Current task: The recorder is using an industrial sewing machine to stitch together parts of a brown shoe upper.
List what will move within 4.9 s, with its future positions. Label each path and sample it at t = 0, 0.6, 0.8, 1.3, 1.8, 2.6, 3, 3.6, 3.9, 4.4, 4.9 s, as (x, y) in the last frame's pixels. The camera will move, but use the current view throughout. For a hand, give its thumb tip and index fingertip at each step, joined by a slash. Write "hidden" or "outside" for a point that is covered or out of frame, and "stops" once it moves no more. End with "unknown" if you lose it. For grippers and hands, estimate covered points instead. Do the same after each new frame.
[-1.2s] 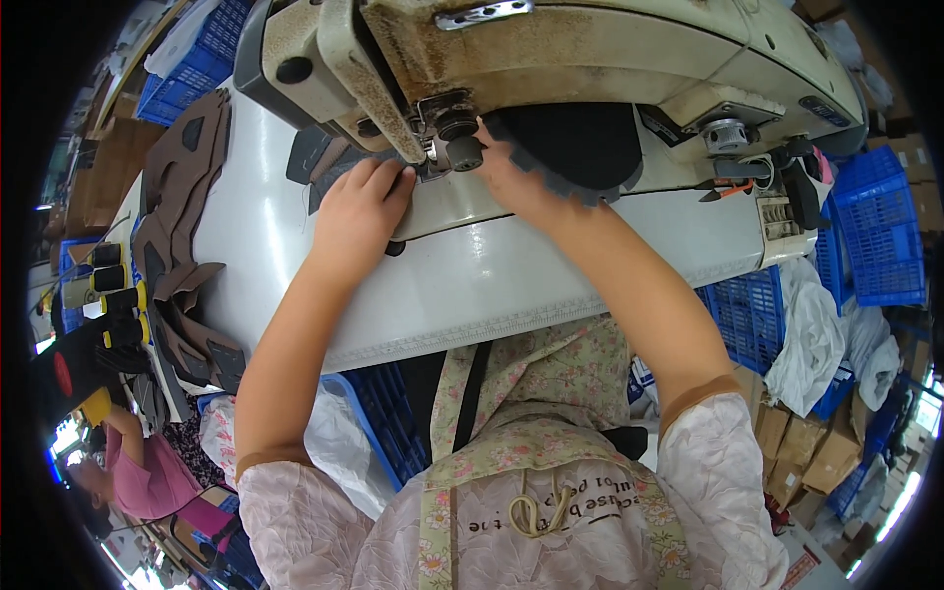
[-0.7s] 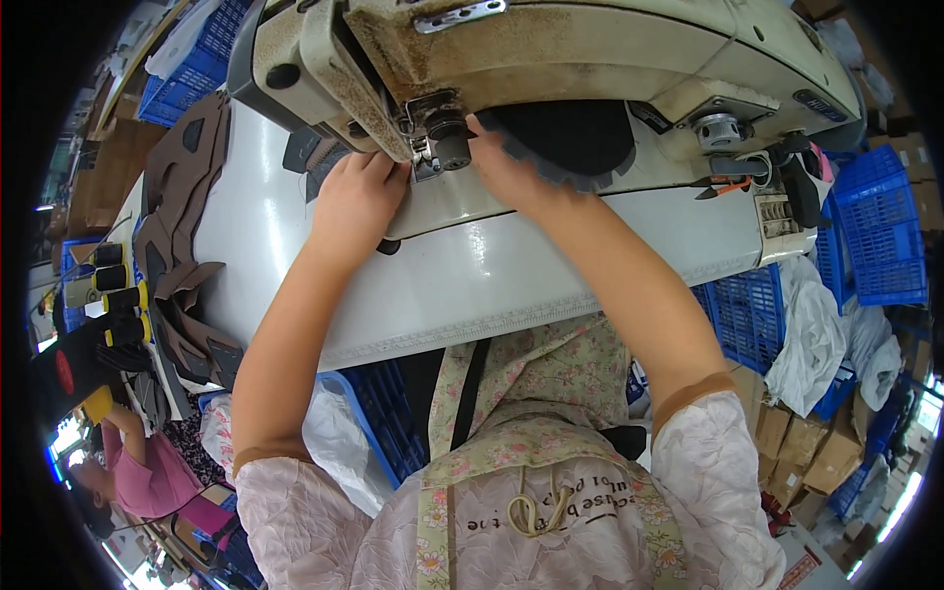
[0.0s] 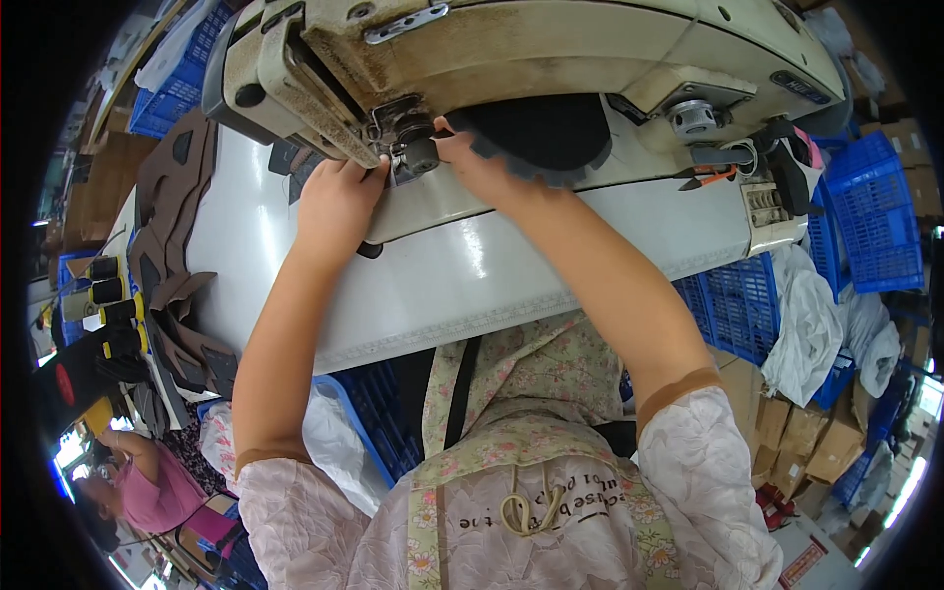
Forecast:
brown shoe upper with dark panels: (313, 162) (306, 167) (304, 169) (303, 167) (296, 172) (302, 158) (296, 160) (295, 168) (307, 171) (300, 149) (316, 125)
orange thread snips: (710, 177) (710, 177) (710, 177) (710, 177) (710, 177) (710, 177) (710, 177) (675, 226) (686, 235) (291, 257) (384, 268)
gray sewing machine handwheel: hidden (842, 110) (842, 110) (842, 110) (842, 110) (820, 90) (835, 106) stops
left hand: (381, 175)/(384, 162) (378, 176)/(385, 165) (379, 174)/(384, 164) (376, 175)/(386, 163) (347, 184)/(368, 157) (351, 178)/(375, 147) (335, 170)/(355, 150) (343, 172)/(361, 136) (366, 187)/(364, 159) (404, 196)/(394, 160) (393, 171)/(392, 158)
right hand: (431, 137)/(438, 131) (441, 142)/(444, 136) (428, 147)/(439, 131) (426, 144)/(439, 137) (655, 185)/(642, 139) (821, 117)/(820, 114) (806, 158)/(805, 149) (678, 233)/(676, 222) (682, 236)/(678, 218) (284, 256)/(342, 124) (372, 241)/(359, 204)

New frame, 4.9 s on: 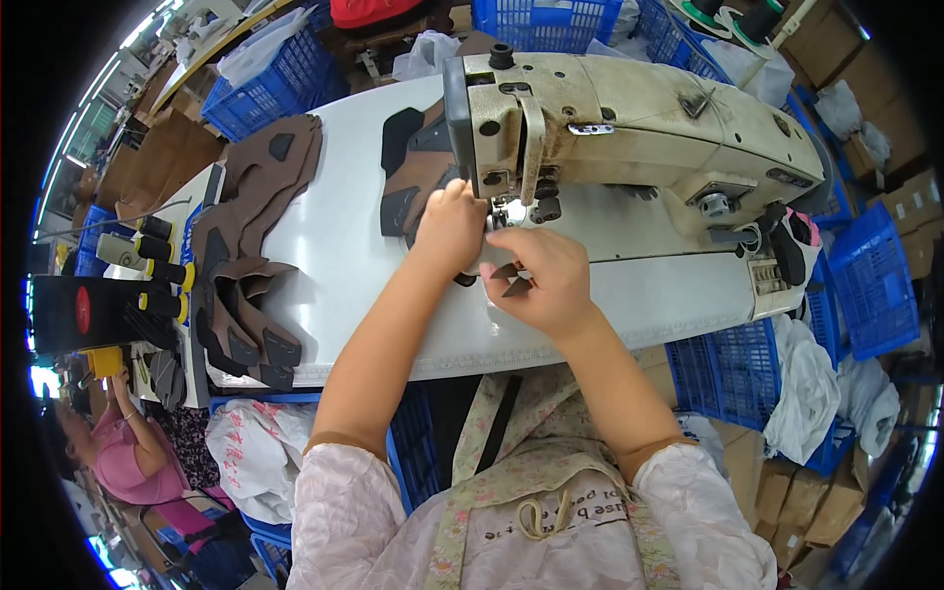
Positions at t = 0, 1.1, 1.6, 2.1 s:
brown shoe upper with dark panels: (420, 170) (385, 148) (391, 149) (376, 135)
orange thread snips: (518, 276) (440, 242) (443, 247) (535, 350)
left hand: (478, 224)/(478, 213) (402, 228)/(387, 174) (405, 228)/(388, 169) (433, 173)/(441, 151)
right hand: (486, 266)/(493, 232) (446, 207)/(432, 221) (446, 213)/(431, 221) (533, 323)/(506, 326)

